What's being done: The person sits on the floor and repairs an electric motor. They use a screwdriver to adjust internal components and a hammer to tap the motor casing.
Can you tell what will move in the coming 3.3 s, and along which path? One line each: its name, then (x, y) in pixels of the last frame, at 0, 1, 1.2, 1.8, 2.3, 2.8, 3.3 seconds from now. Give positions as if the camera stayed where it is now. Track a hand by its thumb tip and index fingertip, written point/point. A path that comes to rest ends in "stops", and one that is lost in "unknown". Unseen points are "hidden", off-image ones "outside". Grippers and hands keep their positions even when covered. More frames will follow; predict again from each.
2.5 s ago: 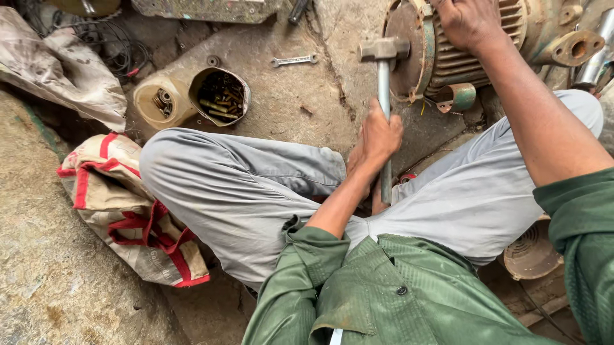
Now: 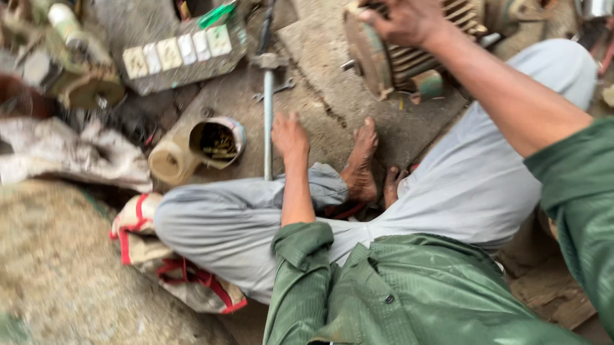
left hand: (293, 124)/(294, 114) (355, 33)/(355, 28) (358, 33)/(360, 27) (355, 29)/(355, 28) (352, 28)/(352, 26) (356, 29)/(355, 26) (358, 27)/(359, 24)

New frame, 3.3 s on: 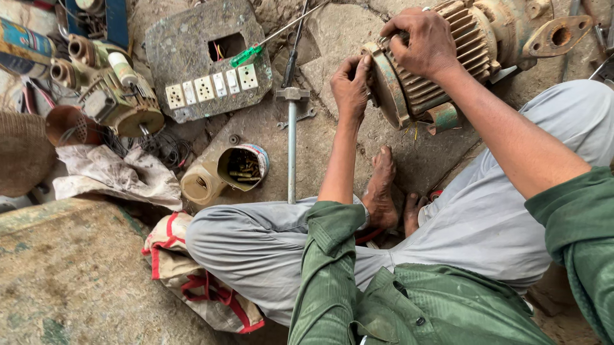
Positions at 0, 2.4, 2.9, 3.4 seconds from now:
left hand: (366, 59)/(367, 56) (371, 130)/(374, 125) (386, 118)/(391, 114) (395, 117)/(397, 125)

